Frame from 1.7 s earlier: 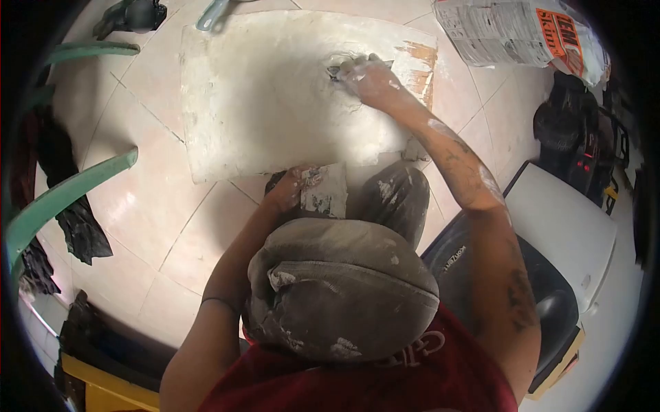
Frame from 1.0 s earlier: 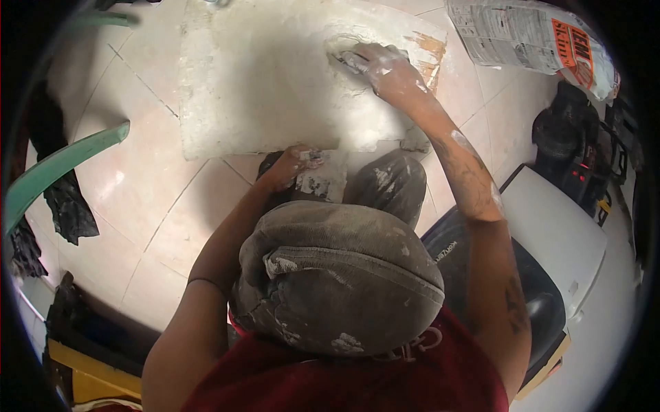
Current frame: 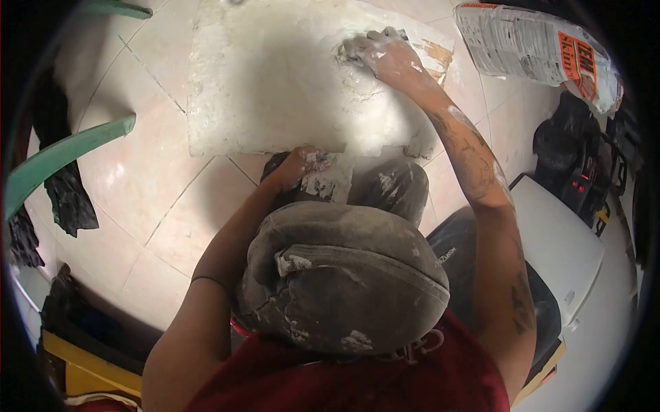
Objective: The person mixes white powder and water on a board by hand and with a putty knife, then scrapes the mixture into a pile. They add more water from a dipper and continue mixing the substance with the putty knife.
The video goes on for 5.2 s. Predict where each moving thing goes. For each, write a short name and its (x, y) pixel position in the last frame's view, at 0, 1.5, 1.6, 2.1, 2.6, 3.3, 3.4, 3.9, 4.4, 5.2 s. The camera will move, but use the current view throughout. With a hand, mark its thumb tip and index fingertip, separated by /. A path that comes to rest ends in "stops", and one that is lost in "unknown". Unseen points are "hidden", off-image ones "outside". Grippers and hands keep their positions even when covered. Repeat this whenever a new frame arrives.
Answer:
wide dark metal putty scraper: (358, 56) (359, 83) (355, 81) (366, 69) (360, 64) (371, 64) (381, 63) (369, 58) (409, 83) (389, 93)
right hand: (363, 56)/(358, 50) (376, 90)/(367, 78) (367, 88)/(361, 76) (367, 75)/(373, 63) (368, 62)/(366, 55) (382, 70)/(369, 63) (395, 69)/(381, 62) (380, 62)/(364, 57) (414, 77)/(417, 70) (398, 75)/(409, 72)

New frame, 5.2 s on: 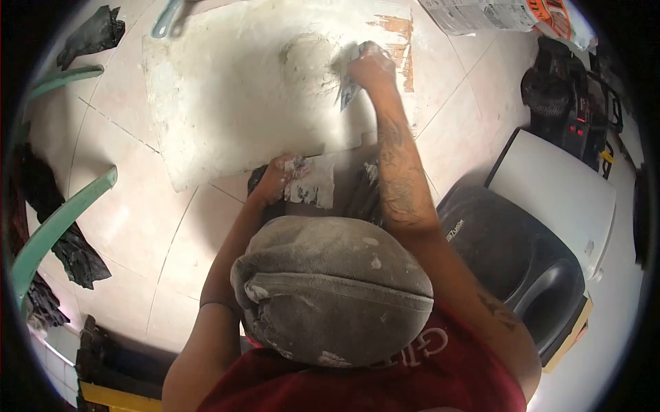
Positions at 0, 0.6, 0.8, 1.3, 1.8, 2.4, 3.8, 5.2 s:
wide dark metal putty scraper: (349, 80) (341, 50) (322, 67) (337, 70) (332, 66) (344, 59) (363, 81) (385, 79)
plaster-coated putty scraper: (310, 180) (310, 180) (309, 180) (309, 180) (309, 180) (310, 180) (330, 63) (304, 168)
left hand: (303, 168)/(305, 159) (300, 168)/(303, 162) (300, 170)/(301, 164) (303, 170)/(303, 163) (304, 170)/(305, 162) (303, 171)/(302, 161) (329, 63)/(313, 62) (299, 168)/(303, 157)
right hand: (353, 60)/(365, 53) (346, 56)/(351, 44) (332, 71)/(330, 65) (336, 67)/(339, 61) (332, 71)/(338, 61) (355, 60)/(349, 51) (365, 97)/(379, 75) (402, 87)/(393, 79)

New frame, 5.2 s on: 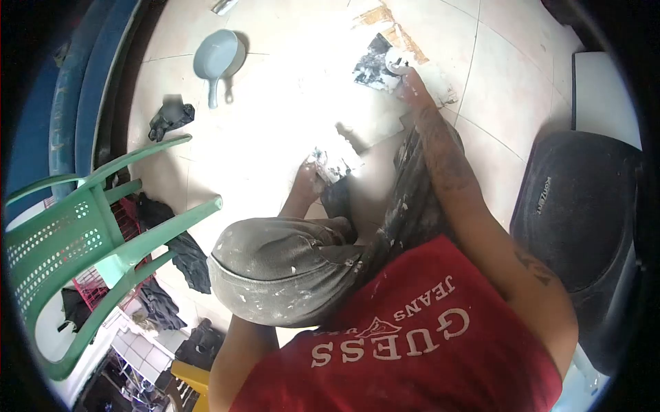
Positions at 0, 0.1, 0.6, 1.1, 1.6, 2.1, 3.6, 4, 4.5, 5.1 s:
wide dark metal putty scraper: (378, 64) (375, 63) (381, 60) (355, 87) (374, 131) (331, 90) (319, 77) (329, 81) (328, 84) (310, 59)
plaster-coated putty scraper: (335, 159) (338, 163) (350, 174) (336, 171) (311, 148) (344, 171) stops
left hand: (328, 159)/(333, 151) (331, 166)/(335, 158) (329, 175)/(341, 167) (321, 167)/(336, 157) (303, 152)/(305, 147) (338, 170)/(337, 168) stops
right hand: (394, 61)/(387, 60) (392, 63)/(385, 62) (389, 69)/(387, 61) (366, 87)/(377, 69) (383, 126)/(389, 109) (339, 84)/(329, 79) (325, 66)/(316, 68) (330, 73)/(323, 76) (338, 76)/(327, 80) (311, 55)/(304, 54)

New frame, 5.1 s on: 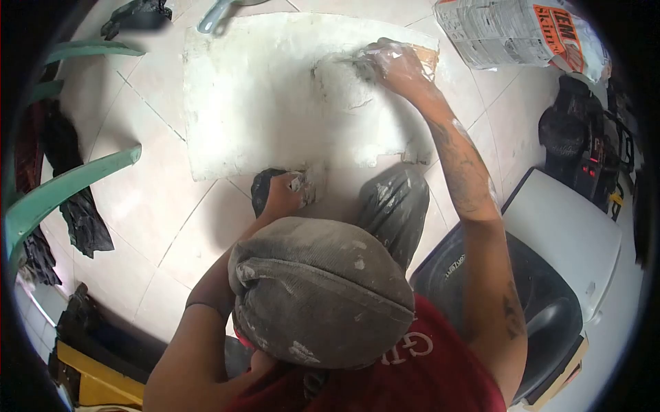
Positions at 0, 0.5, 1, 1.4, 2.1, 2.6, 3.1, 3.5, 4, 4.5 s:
wide dark metal putty scraper: (367, 63) (367, 69) (355, 74) (351, 65) (339, 73) (338, 73) (345, 72) (393, 75) (389, 123) (412, 114)
plaster-coated putty scraper: (309, 185) (309, 182) (309, 184) (308, 184) (308, 184) (308, 184) (309, 184) (302, 174) (288, 134) (278, 136)
left hand: (307, 186)/(305, 180) (305, 183)/(303, 177) (305, 184)/(304, 177) (306, 186)/(303, 178) (306, 185)/(303, 176) (306, 182)/(303, 174) (306, 184)/(303, 177) (287, 171)/(284, 164) (260, 128)/(258, 113) (247, 125)/(247, 114)
right hand: (372, 60)/(366, 53) (370, 69)/(365, 63) (359, 75)/(362, 74) (360, 64)/(358, 57) (347, 70)/(342, 68) (342, 74)/(338, 70) (344, 75)/(338, 69) (402, 81)/(399, 66) (407, 128)/(404, 114) (429, 118)/(425, 105)

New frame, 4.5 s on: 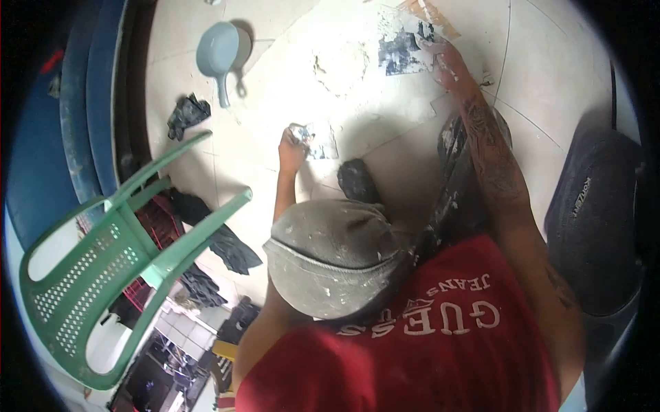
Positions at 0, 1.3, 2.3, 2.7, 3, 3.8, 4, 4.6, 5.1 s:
wide dark metal putty scraper: (404, 50) (420, 37) stops
gray-blue plastic water dipper: (223, 50) (236, 43) (289, 43) (300, 40) (301, 39) (306, 23) (307, 21) (301, 24) (291, 27)
left hand: (306, 140)/(301, 133) (237, 83)/(236, 87) (287, 93)/(277, 98) (297, 89)/(281, 94) (297, 88)/(281, 91) (298, 71)/(284, 74) (299, 69)/(284, 72) (296, 70)/(280, 76) (290, 78)/(277, 84)
right hand: (421, 42)/(411, 33) (435, 41)/(432, 29) (433, 34)/(429, 26) (433, 36)/(429, 28) (431, 36)/(425, 29) (427, 49)/(428, 42) (427, 46)/(426, 37) stops

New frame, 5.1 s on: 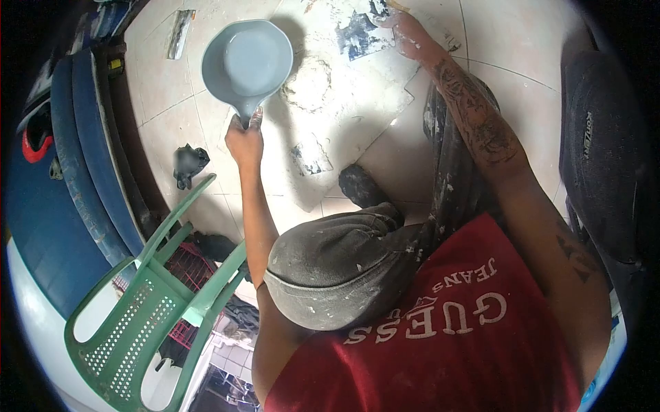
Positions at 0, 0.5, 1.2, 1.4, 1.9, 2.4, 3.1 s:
gray-blue plastic water dipper: (246, 62) (248, 62) (268, 59) (272, 60) (271, 64) (261, 78) (246, 96)
left hand: (259, 112)/(251, 120) (257, 110)/(249, 116) (274, 111)/(264, 117) (277, 115)/(265, 119) (278, 118)/(266, 125) (270, 131)/(258, 136) (261, 144)/(253, 146)
right hand: (372, 30)/(368, 24) (370, 27)/(366, 27) (376, 30)/(369, 20) (388, 34)/(381, 25) (376, 34)/(369, 24) (373, 37)/(369, 27) (375, 38)/(371, 30)

